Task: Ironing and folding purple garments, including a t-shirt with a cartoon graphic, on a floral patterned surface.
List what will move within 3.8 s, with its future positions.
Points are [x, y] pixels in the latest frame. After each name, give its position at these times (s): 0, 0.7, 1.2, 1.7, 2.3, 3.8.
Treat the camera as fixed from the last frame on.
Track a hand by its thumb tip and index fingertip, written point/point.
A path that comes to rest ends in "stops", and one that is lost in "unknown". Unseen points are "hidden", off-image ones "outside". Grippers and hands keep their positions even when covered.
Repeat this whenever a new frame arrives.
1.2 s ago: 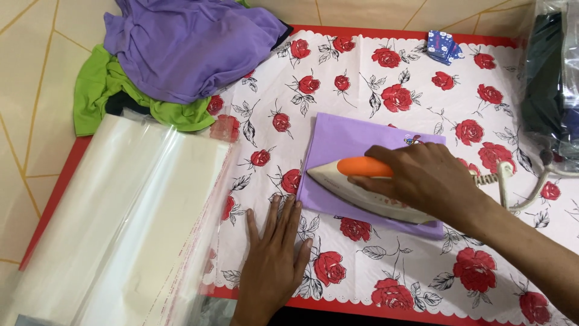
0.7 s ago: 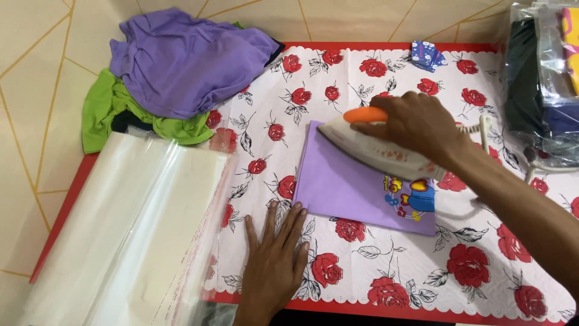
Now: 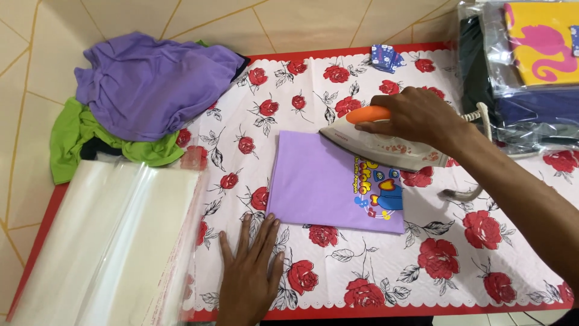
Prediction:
white iron with orange handle: [381, 139] [405, 144] [401, 180] [408, 193] [325, 200] [396, 93]
left hand: [282, 255]/[278, 219] [281, 253]/[277, 220] [281, 253]/[277, 220] [282, 254]/[278, 219] [279, 251]/[263, 215] [278, 254]/[271, 216]
right hand: [362, 129]/[379, 116] [389, 134]/[400, 122] [399, 172]/[396, 155] [401, 195]/[393, 171] [310, 208]/[314, 188] [385, 69]/[396, 67]

